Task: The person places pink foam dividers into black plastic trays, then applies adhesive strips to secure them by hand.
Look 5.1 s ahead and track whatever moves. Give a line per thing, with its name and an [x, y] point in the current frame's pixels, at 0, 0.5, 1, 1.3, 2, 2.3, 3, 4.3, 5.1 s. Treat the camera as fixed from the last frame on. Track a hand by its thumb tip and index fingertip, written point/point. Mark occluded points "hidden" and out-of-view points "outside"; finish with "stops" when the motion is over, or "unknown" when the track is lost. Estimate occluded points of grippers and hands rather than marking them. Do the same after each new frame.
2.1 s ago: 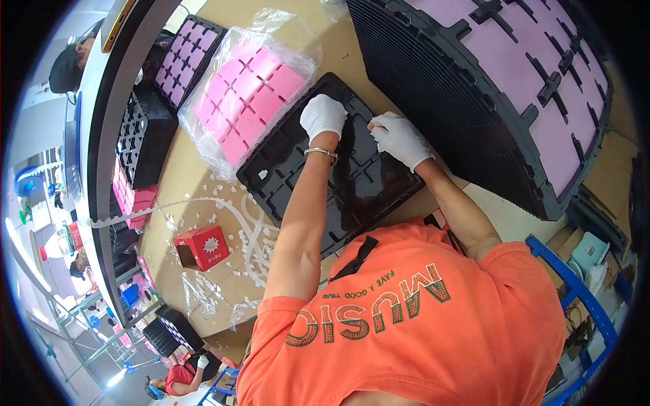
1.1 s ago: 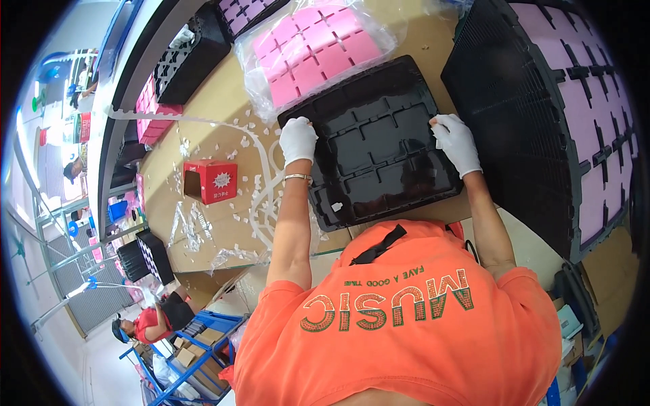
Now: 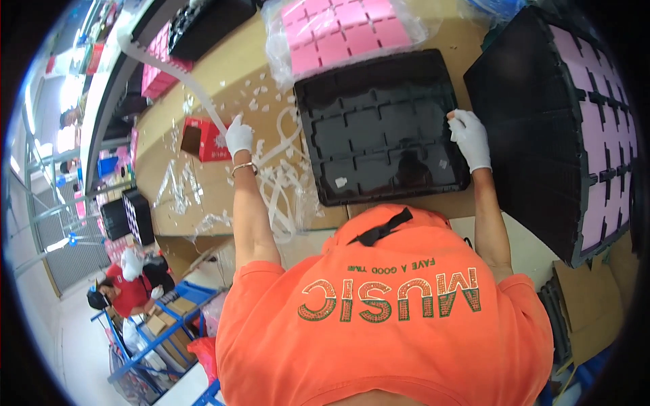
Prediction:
pink foam divider sheet: [343, 30] [343, 30] [343, 30] [343, 30] [343, 30] [340, 26] [341, 29] [379, 129] [379, 132]
long white adhesive strip: [203, 99] [241, 82] stops
left hand: [244, 125]/[245, 116] [345, 181]/[342, 182] [342, 179]/[338, 181] [342, 178]/[338, 181] [288, 109]/[285, 104] [302, 65]/[291, 62] [290, 54]/[291, 58] [331, 183]/[330, 179] [342, 199]/[334, 189]
right hand: [452, 119]/[449, 117] [449, 118]/[446, 114] [450, 125]/[448, 122] [453, 127]/[450, 123] [439, 49]/[437, 44] [407, 36]/[417, 28] [406, 24]/[407, 21] [454, 155]/[450, 150] [462, 176]/[459, 159]

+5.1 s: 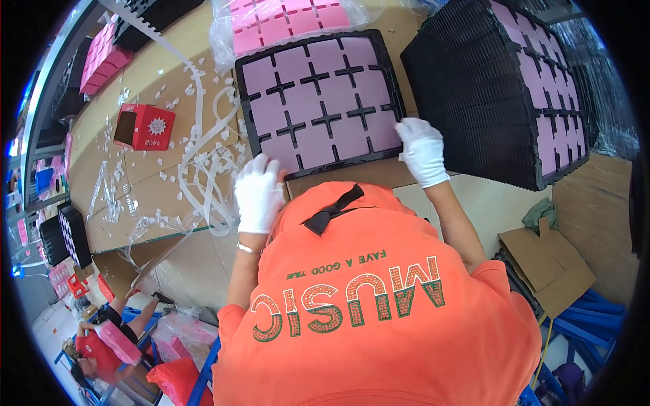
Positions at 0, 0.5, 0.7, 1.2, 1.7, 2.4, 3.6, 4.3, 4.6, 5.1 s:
pink foam divider sheet: [320, 104] [322, 105] [321, 107] [321, 106] [325, 105] [324, 112] [324, 110] [321, 109] [317, 111] [314, 121]
left hand: [284, 175]/[275, 165] [303, 179]/[291, 156] [290, 182]/[283, 168] [281, 170]/[279, 165] [244, 86]/[235, 84] [254, 78]/[248, 72] [247, 101]/[248, 102] [257, 76]/[258, 82] [245, 97]/[246, 88] [234, 125]/[244, 102]
right hand: [404, 144]/[400, 127] [392, 151]/[378, 131] [394, 160]/[382, 137] [389, 160]/[380, 140] [383, 54]/[380, 46] [385, 54]/[383, 48] [283, 85]/[290, 96] [279, 86]/[279, 85] [375, 38]/[376, 38] [336, 49]/[337, 50]

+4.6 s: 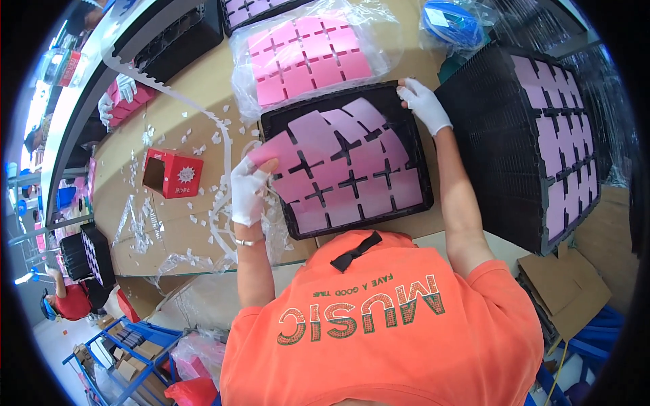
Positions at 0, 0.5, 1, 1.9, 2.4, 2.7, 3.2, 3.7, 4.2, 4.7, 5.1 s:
pink foam divider sheet: [342, 167] [339, 178] [333, 172] [346, 156] [344, 151] [348, 150] [343, 148] [343, 154] [345, 155] [343, 162] [346, 161]
left hand: [274, 161]/[274, 151] [266, 192]/[273, 166] [260, 180]/[264, 166] [282, 135]/[277, 129] [281, 130]/[266, 126] [286, 169]/[270, 154] [304, 192]/[294, 180] [295, 195]/[285, 179] [305, 214]/[284, 190] [295, 229]/[294, 214] [308, 242]/[309, 226]
right hand: [396, 91]/[396, 88] [358, 105]/[359, 102] [357, 127]/[360, 119] [390, 98]/[389, 94] [387, 90]/[390, 86] [398, 89]/[402, 85] [430, 158]/[427, 155] [423, 181]/[425, 173] [423, 181]/[425, 172] [425, 190]/[425, 177] [420, 212]/[411, 200]

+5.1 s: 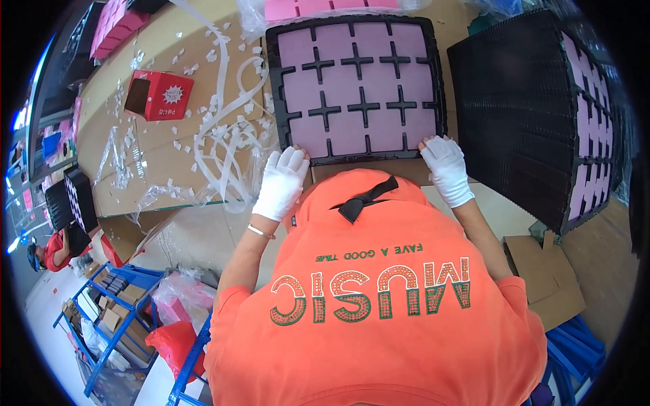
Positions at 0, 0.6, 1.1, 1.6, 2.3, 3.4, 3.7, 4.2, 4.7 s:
black plastic tray: [357, 90] [357, 90] [357, 90] [357, 90] [357, 90] [389, 99] [551, 108] [568, 123] [570, 122]
pink foam divider sheet: [357, 89] [357, 89] [357, 89] [357, 89] [357, 89] [402, 106] [575, 127] [581, 133] [582, 132]
left hand: [302, 173]/[305, 155] [307, 158]/[310, 142] [298, 70]/[305, 62] [292, 73]/[295, 62] [258, 74]/[260, 63] [223, 115]/[230, 108] [470, 67]/[470, 64] [549, 120]/[552, 110] [548, 129]/[549, 120]
right hand: [429, 159]/[422, 144] [418, 150]/[413, 135] [405, 60]/[400, 48] [412, 62]/[407, 50] [434, 77]/[438, 60] [522, 105]/[525, 80] [620, 149]/[616, 139] [610, 135]/[606, 132] [609, 127]/[607, 127]

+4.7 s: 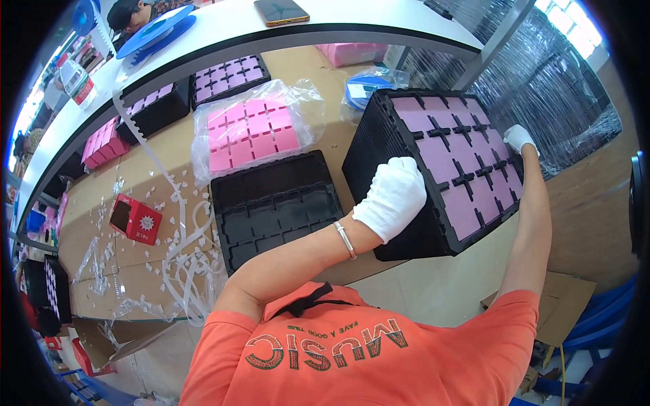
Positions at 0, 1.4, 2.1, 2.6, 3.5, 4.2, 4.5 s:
black plastic tray: [457, 164] [463, 146] [451, 150] stops
pink foam divider sheet: [460, 163] [455, 148] stops
long white adhesive strip: [171, 183] [171, 183] [196, 182] [202, 208] [192, 205] [195, 204] [184, 203]
small white adhesive tab: hidden hidden hidden [222, 223] [246, 192] [233, 196] [226, 198]
small white adhesive tab: hidden hidden hidden hidden hidden [196, 223] [243, 188]
left hand: [406, 185]/[403, 178] [161, 169]/[145, 157] [208, 212]/[208, 204] [217, 236]/[209, 221] [205, 229]/[208, 222] [213, 229]/[211, 222] [200, 230]/[198, 221]
right hand: [505, 135]/[505, 137] [489, 95]/[480, 82] [225, 206]/[225, 201] [219, 227]/[223, 228] [245, 193]/[254, 186] [209, 219]/[216, 221] [259, 187]/[268, 189]

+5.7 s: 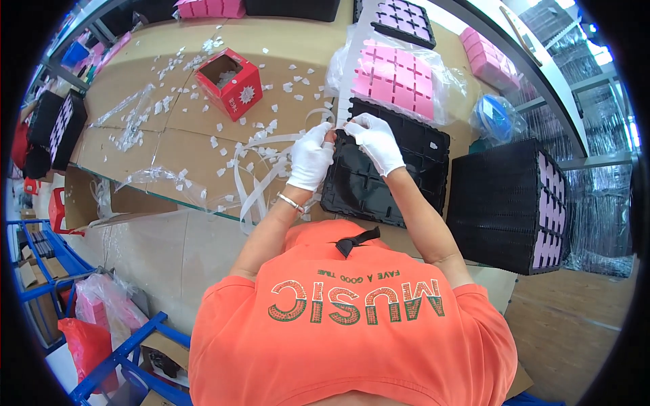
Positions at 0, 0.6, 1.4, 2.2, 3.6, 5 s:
long white adhesive strip: [344, 101] [330, 101] [347, 107] [348, 95] [398, 100] [398, 100]
small white adhesive tab: [344, 124] [348, 187] [350, 190] [350, 190] hidden hidden
small white adhesive tab: hidden hidden [346, 127] [421, 206] stops
left hand: [331, 132]/[331, 123] [327, 121]/[329, 121] [333, 131]/[329, 121] [299, 114]/[293, 113] [342, 189]/[328, 188] [338, 192]/[333, 192]
right hand: [347, 125]/[345, 128] [354, 185]/[361, 185] [347, 126]/[345, 132] [431, 207]/[434, 207] [428, 210]/[425, 210] [428, 209]/[426, 208]

